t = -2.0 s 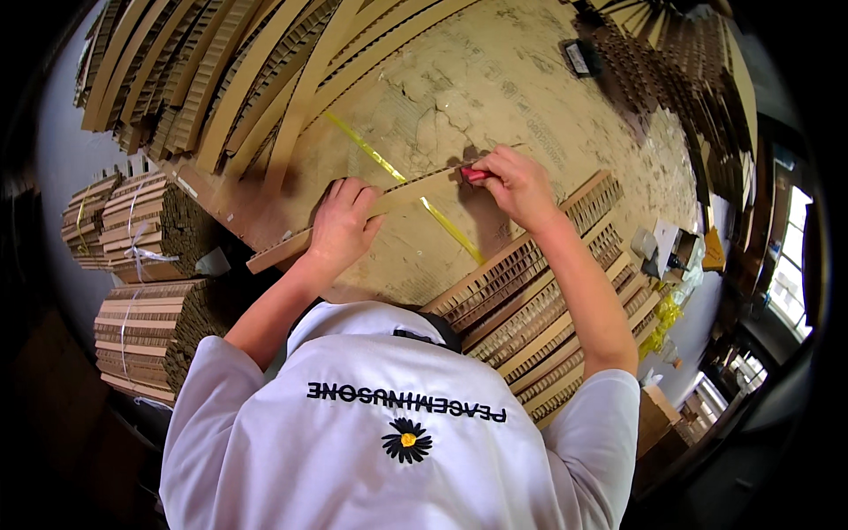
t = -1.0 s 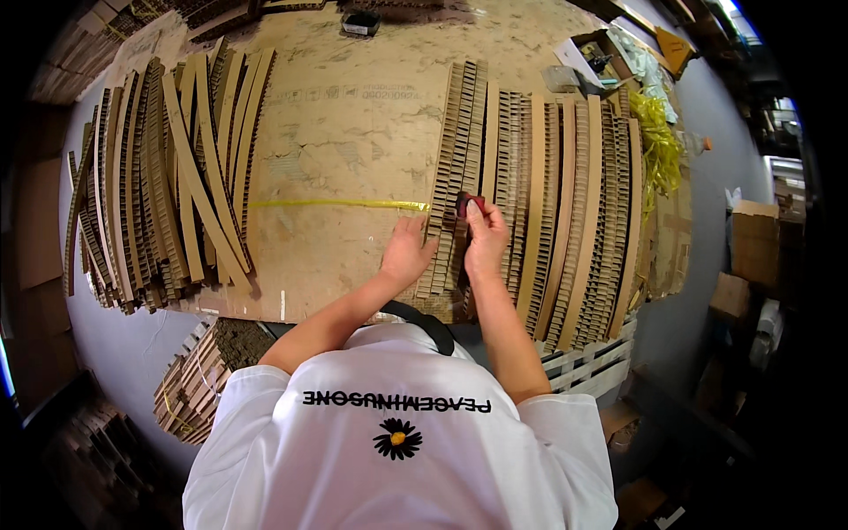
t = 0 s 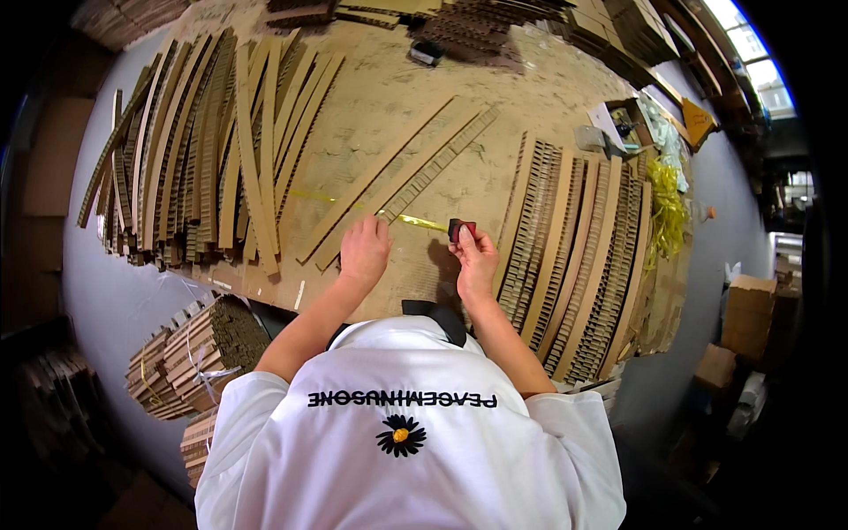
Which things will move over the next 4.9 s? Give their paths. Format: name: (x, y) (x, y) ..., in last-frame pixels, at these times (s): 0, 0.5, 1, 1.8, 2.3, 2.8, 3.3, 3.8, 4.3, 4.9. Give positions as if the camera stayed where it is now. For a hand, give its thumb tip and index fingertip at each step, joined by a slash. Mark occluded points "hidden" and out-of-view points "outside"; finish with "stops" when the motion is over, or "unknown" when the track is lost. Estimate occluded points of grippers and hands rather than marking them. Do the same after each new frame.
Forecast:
red-handled stamp: (461, 231) (498, 240) (525, 244) (436, 189) (451, 160) (426, 157) (425, 158) (424, 157) (426, 158) (440, 133)
honeycomb cardboard strip: (378, 178) (378, 178) (378, 178) (398, 166) (373, 191) (371, 193) (371, 193) (371, 193) (374, 194) (372, 175)
honeycomb cardboard strip: (398, 183) (398, 183) (398, 183) (412, 173) (374, 197) (370, 184) stops
honeycomb cardboard strip: (424, 176) (433, 191) (426, 191) (422, 183) (381, 208) (380, 194) stops
honeycomb cardboard strip: (514, 212) (514, 212) (502, 231) (430, 194) (388, 216) (388, 203) stops
left hand: (391, 243)/(382, 228) (404, 240)/(401, 235) (481, 283)/(472, 283) (406, 221)/(369, 179) (388, 255)/(358, 208) (389, 260)/(376, 217) (389, 264)/(379, 218) (389, 258)/(373, 215) (362, 209)/(356, 202) (347, 192)/(340, 191)
right hand: (465, 228)/(461, 231) (496, 236)/(496, 239) (530, 244)/(526, 249) (441, 186)/(437, 188) (454, 164)/(453, 155) (432, 157)/(424, 150) (435, 156)/(425, 150) (432, 155)/(423, 149) (434, 158)/(426, 153) (443, 146)/(435, 134)

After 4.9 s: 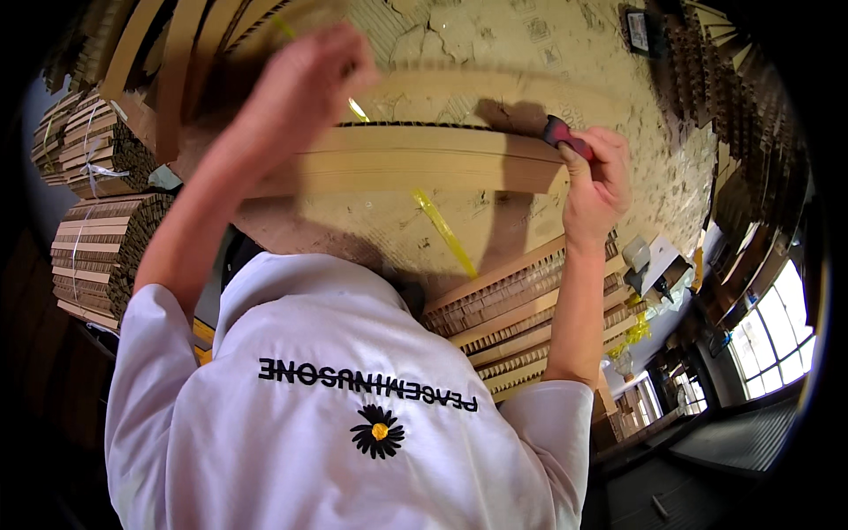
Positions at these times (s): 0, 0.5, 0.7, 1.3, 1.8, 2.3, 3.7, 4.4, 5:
red-handled stamp: (564, 136) (523, 153) (520, 152) (521, 150) (520, 148) (516, 177) (515, 171) (510, 188) (497, 184)
honeycomb cardboard strip: (424, 90) (373, 33) (373, 33) hidden hidden hidden hidden hidden hidden
honeycomb cardboard strip: (404, 138) (404, 138) (404, 138) (404, 138) (404, 138) (423, 138) outside stops
left hand: (363, 81)/(356, 70) (396, 125)/(397, 108) (389, 120)/(391, 104) (330, 24)/outside (373, 120)/(384, 102) (406, 128)/(400, 119) (400, 153)/(397, 143) stops
right hand: (547, 148)/(558, 133) (535, 160)/(533, 148) (533, 159)/(531, 146) (534, 158)/(530, 144) (532, 155)/(531, 144) (521, 184)/(524, 172) (535, 180)/(526, 165) (512, 196)/(517, 184) (515, 194)/(508, 180)

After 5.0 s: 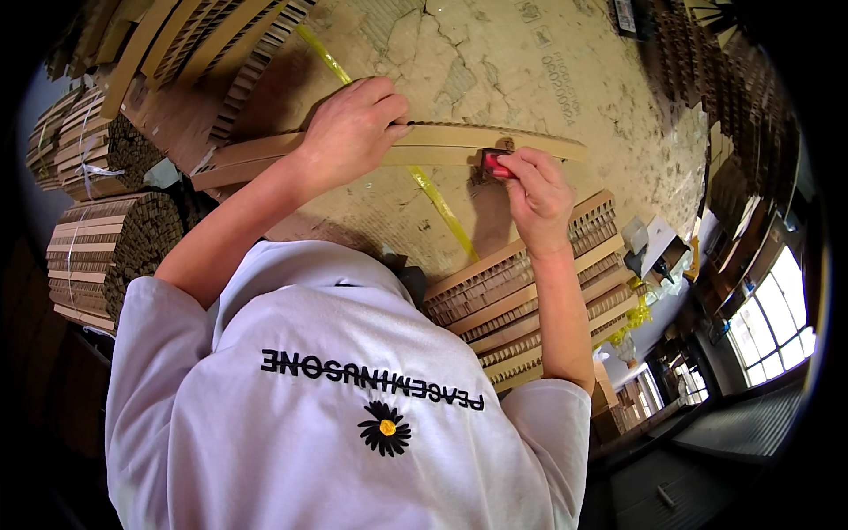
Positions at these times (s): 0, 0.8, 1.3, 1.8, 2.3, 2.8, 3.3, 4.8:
red-handled stamp: (496, 163) (494, 167) (522, 265) (495, 331) (505, 306) (476, 218) (519, 278) (493, 154)
honeycomb cardboard strip: (404, 156) (379, 153) hidden hidden hidden hidden hidden hidden
left hand: (400, 131)/(394, 120) (373, 180)/(389, 128) unknown
right hand: (513, 172)/(506, 158) (510, 180)/(503, 165) (521, 272)/(532, 270) (494, 333)/(506, 326) (502, 314)/(515, 297) (483, 225)/(494, 210) (522, 293)/(527, 276) (498, 159)/(496, 152)

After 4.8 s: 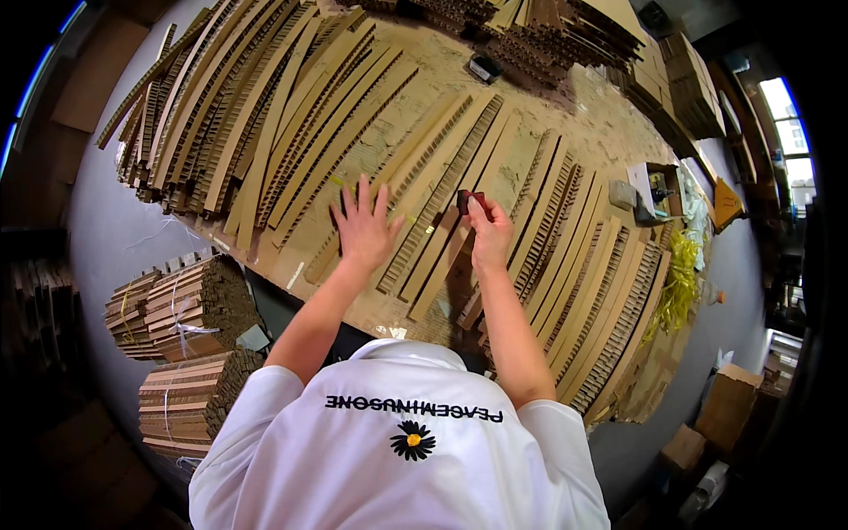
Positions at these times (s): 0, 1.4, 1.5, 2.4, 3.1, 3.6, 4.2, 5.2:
red-handled stamp: (469, 201) (491, 233) (492, 233) (484, 209) (440, 196) (475, 186) (492, 64) (482, 58)
honeycomb cardboard strip: hidden (388, 180) (388, 180) (388, 180) (389, 163) (397, 181) (401, 201) (401, 201)
honeycomb cardboard strip: hidden (420, 186) (423, 186) (404, 189) (411, 192) (416, 194) (413, 212) (413, 212)
honeycomb cardboard strip: hidden hidden hidden (417, 193) (421, 198) (424, 202) (421, 222) (421, 222)
honeycomb cardboard strip: (440, 192) (440, 192) (440, 192) (435, 199) (434, 207) (433, 214) (428, 230) (428, 230)
honeycomb cardboard strip: (457, 205) (457, 205) (457, 205) (457, 205) (450, 217) (444, 226) (439, 242) (439, 242)
left hand: (397, 217)/(382, 185) (411, 238)/(407, 228) (415, 241)/(410, 233) (430, 279)/(425, 266) (399, 197)/(375, 177) (415, 231)/(373, 195) (411, 242)/(372, 203) (413, 231)/(372, 196)
right hand: (472, 201)/(471, 200) (496, 231)/(492, 229) (496, 231)/(492, 229) (490, 206)/(488, 206) (446, 194)/(444, 195) (481, 174)/(477, 175) (489, 65)/(495, 62) (475, 61)/(479, 59)

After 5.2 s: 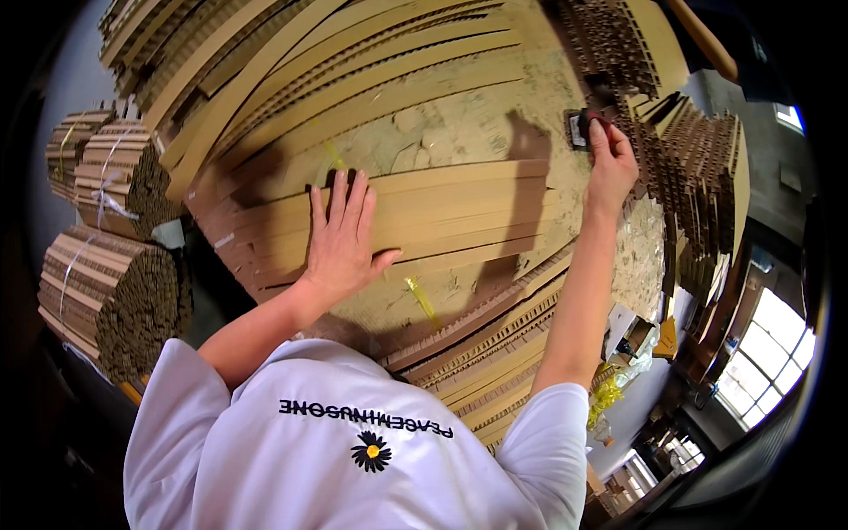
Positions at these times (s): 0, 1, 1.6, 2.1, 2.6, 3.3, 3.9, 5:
red-handled stamp: (592, 123) (450, 183) (448, 181) (446, 182) (446, 181) (470, 198) (466, 197) (494, 184)
honeycomb cardboard strip: (391, 183) (391, 183) (391, 183) (393, 195) (392, 190) (346, 154) (268, 97) (268, 97)
honeycomb cardboard strip: (394, 200) (394, 200) (394, 200) (394, 200) (394, 200) (394, 200) (414, 209) (414, 184)
left hand: (385, 253)/(364, 192) (356, 202)/(353, 186) (352, 200)/(351, 183) (390, 184)/(386, 176) (392, 179)/(386, 174) (352, 61)/(346, 56) (410, 197)/(405, 190) (402, 169)/(394, 166)
right hand: (585, 121)/(588, 119) (458, 187)/(454, 176) (459, 185)/(452, 175) (457, 186)/(451, 174) (457, 186)/(452, 175) (476, 200)/(474, 189) (484, 200)/(472, 188) (498, 191)/(501, 182)

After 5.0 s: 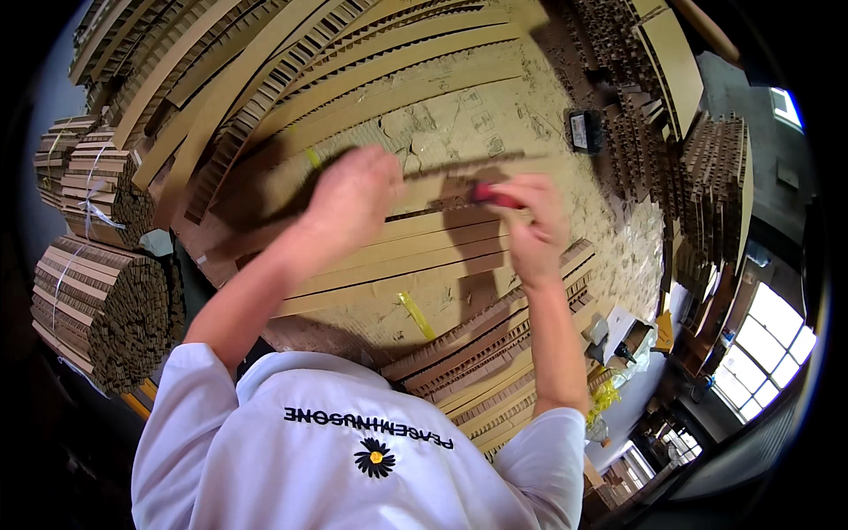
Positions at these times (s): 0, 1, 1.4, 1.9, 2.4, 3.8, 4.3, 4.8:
red-handled stamp: (490, 195) (467, 221) (466, 222) (466, 223) (490, 237) (475, 236) (512, 233) (481, 252)
honeycomb cardboard strip: (404, 189) (320, 128) (320, 128) (320, 128) hidden hidden hidden hidden
honeycomb cardboard strip: (404, 227) (410, 228) (412, 228) (403, 231) (273, 70) hidden hidden hidden
left hand: (391, 176)/(383, 173) (408, 225)/(406, 216) (411, 223)/(408, 218) (415, 222)/(407, 219) (349, 72)/(341, 69) (413, 238)/(409, 232) (413, 236)/(409, 231) (411, 230)/(406, 226)
right hand: (495, 202)/(498, 192) (474, 227)/(473, 215) (474, 228)/(472, 215) (476, 228)/(472, 218) (491, 243)/(495, 233) (486, 241)/(482, 231) (504, 239)/(511, 231) (486, 256)/(488, 247)

